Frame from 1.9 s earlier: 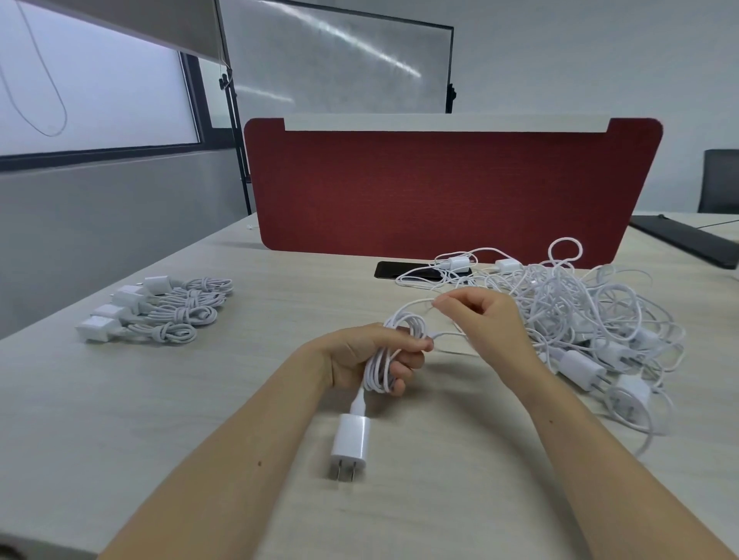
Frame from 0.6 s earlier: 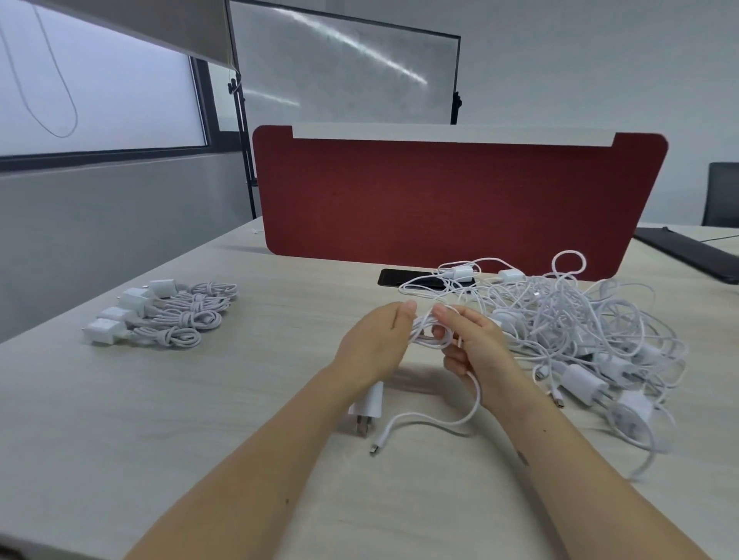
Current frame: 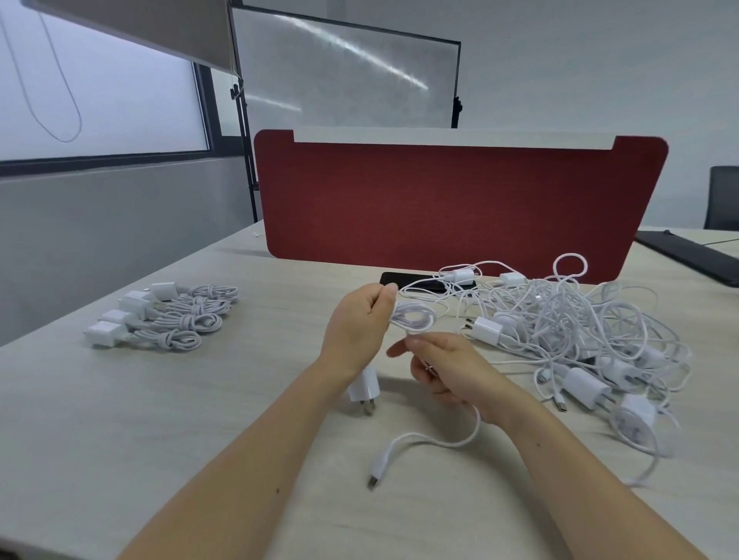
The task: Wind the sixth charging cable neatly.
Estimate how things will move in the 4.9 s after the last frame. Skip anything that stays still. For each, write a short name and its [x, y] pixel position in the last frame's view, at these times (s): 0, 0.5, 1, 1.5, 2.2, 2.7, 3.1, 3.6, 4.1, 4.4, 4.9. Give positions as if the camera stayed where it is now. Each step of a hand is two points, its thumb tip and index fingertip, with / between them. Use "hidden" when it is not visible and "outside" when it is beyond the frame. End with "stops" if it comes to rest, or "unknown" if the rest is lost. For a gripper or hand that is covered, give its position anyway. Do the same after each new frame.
white charger with cable: [404, 323] [423, 334] [415, 325] [418, 345] [396, 325] [421, 354] [408, 320] [404, 324] [402, 360] [395, 344] [406, 333]
left hand: [391, 282]/[379, 319] [419, 302]/[403, 326] [406, 285]/[398, 319] [419, 310]/[401, 331] [390, 284]/[378, 312] [426, 297]/[411, 334] [389, 276]/[392, 302] [401, 285]/[386, 326] [424, 316]/[431, 340] [402, 307]/[407, 320] [411, 308]/[415, 322]
right hand: [408, 336]/[391, 356] [442, 303]/[441, 329] [417, 329]/[404, 345] [424, 311]/[426, 341] [376, 363]/[390, 391] [435, 313]/[434, 302] [414, 324]/[408, 338] [400, 341]/[393, 367] [417, 314]/[433, 348] [415, 319]/[425, 336] [424, 316]/[424, 325]

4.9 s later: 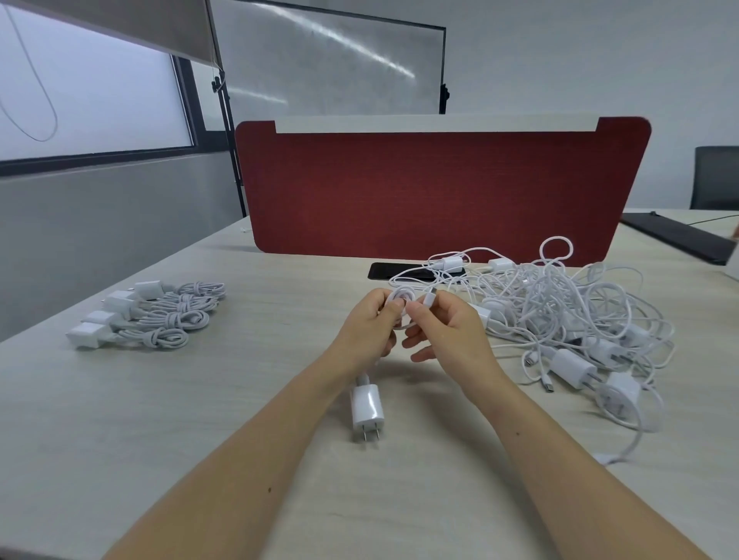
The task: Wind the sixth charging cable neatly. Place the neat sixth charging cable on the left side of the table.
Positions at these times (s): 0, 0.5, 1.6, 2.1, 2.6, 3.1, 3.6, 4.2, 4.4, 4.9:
white charger with cable: [394, 321] [388, 345] [387, 334] [397, 328] [397, 326] [408, 333] [379, 342] [214, 385] [177, 377] [179, 347]
left hand: [398, 296]/[402, 310] [412, 314]/[422, 309] [406, 313]/[411, 296] [403, 331]/[425, 310] [416, 327]/[432, 309] [437, 337]/[426, 279] [384, 347]/[369, 337] [183, 410]/[188, 380] [132, 394]/[143, 365] [131, 354]/[144, 314]
right hand: [411, 303]/[411, 312] [423, 302]/[422, 312] [408, 313]/[422, 303] [411, 322]/[408, 322] [419, 315]/[415, 321] [422, 301]/[422, 337] [390, 323]/[396, 336] [182, 400]/[206, 386] [146, 388]/[162, 378] [159, 354]/[153, 348]

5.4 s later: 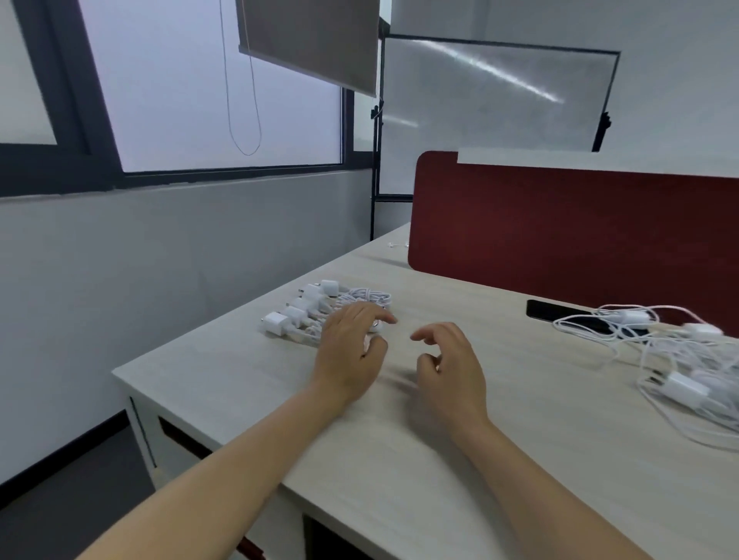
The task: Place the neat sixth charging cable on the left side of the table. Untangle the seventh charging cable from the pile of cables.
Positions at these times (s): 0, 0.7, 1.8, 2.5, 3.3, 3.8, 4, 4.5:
white charger with cable: [686, 389] [680, 391] [568, 353] [591, 390] [592, 384] [574, 407] [587, 392] [566, 402]
left hand: [374, 339]/[391, 323] [671, 394]/[689, 381] [563, 341]/[577, 349] [635, 362]/[652, 406] [642, 352]/[647, 379] [635, 337]/[683, 360] [603, 322]/[644, 344] [567, 331]/[581, 352]
right hand: [429, 359]/[410, 340] [733, 422]/[720, 389] [680, 401]/[666, 405] [697, 390]/[672, 394] [713, 382]/[690, 385] [668, 400]/[653, 395] [669, 405]/[654, 401] [669, 411]/[652, 403]

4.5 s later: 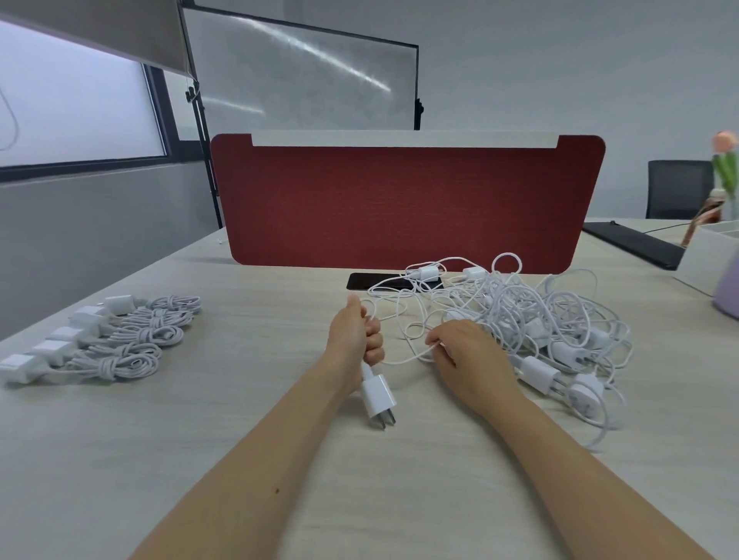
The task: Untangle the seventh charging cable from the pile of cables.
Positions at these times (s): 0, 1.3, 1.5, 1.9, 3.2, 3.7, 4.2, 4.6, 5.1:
white charger with cable: [376, 360] [399, 354] [383, 358] [407, 367] [364, 344] [398, 356] [370, 332] [401, 354] [381, 321]
left hand: [355, 296]/[364, 313] [399, 298]/[410, 323] [364, 296]/[357, 310] [446, 332]/[442, 356] [335, 299]/[345, 306] [421, 313]/[414, 334] [364, 278]/[356, 304] [424, 315]/[424, 337] [382, 277]/[399, 293]
right hand: [440, 345]/[429, 342] [430, 337]/[426, 337] [441, 347]/[436, 350] [445, 341]/[430, 325] [450, 324]/[448, 328] [432, 328]/[426, 334] [466, 315]/[465, 294] [449, 323]/[453, 337] [448, 321]/[447, 316]

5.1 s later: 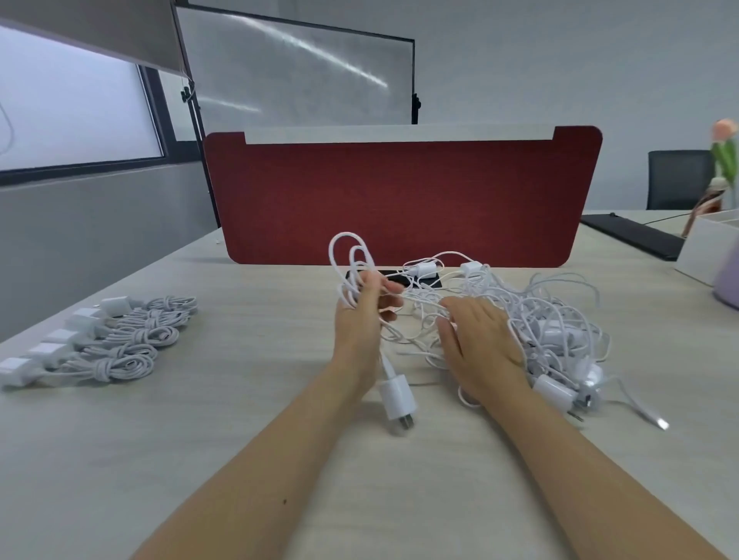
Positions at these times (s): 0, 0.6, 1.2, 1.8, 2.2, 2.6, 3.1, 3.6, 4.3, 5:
white charger with cable: [375, 318] [397, 351] [395, 360] [362, 336] [356, 339] [407, 360] [359, 327] [380, 356] [405, 351] [412, 344]
left hand: [376, 273]/[393, 289] [435, 316]/[421, 335] [422, 308]/[426, 331] [352, 293]/[349, 301] [368, 298]/[367, 309] [444, 332]/[427, 340] [353, 289]/[350, 305] [375, 326]/[390, 323] [400, 321]/[395, 313] [376, 329]/[395, 332]
right hand: [443, 316]/[443, 311] [442, 318]/[435, 323] [426, 331]/[420, 319] [458, 320]/[460, 325] [465, 309]/[461, 317] [439, 327]/[431, 321] [472, 319]/[456, 298] [390, 362]/[379, 343] [450, 316]/[459, 303] [444, 324]/[436, 313]

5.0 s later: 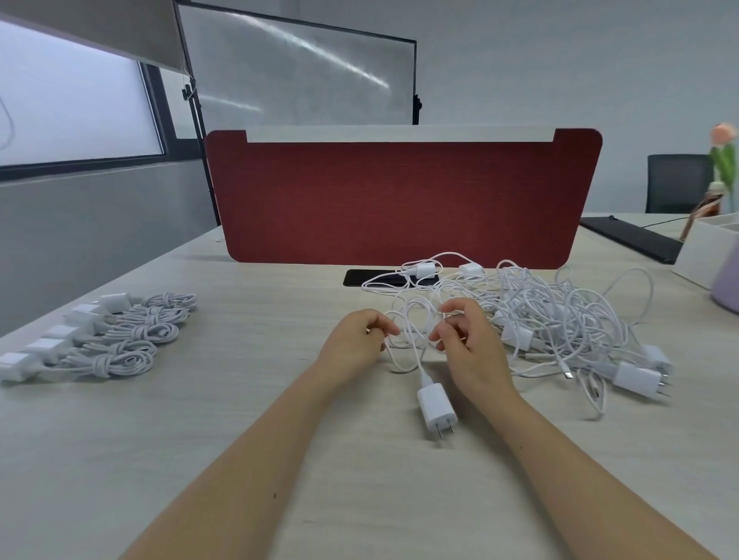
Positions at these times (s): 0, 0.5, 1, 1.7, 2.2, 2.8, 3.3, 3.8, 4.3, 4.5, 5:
white charger with cable: [412, 344] [404, 349] [364, 333] [346, 354] [354, 341] [348, 345] [319, 349] [363, 346] [363, 344] [345, 339] [330, 351]
left hand: [376, 328]/[395, 332] [400, 290]/[404, 325] [323, 270]/[353, 267] [339, 294]/[355, 307] [353, 286]/[373, 328] [340, 281]/[348, 312] [284, 282]/[304, 304] [376, 288]/[386, 344] [371, 301]/[380, 331] [334, 289]/[362, 306] [320, 288]/[331, 309]
right hand: [444, 324]/[437, 313] [424, 324]/[420, 318] [404, 355]/[408, 366] [402, 346]/[408, 344] [373, 298]/[366, 306] [373, 331]/[378, 333] [367, 344]/[384, 352] [382, 309]/[389, 317] [393, 324]/[379, 314] [377, 340]/[362, 329] [371, 328]/[380, 338]

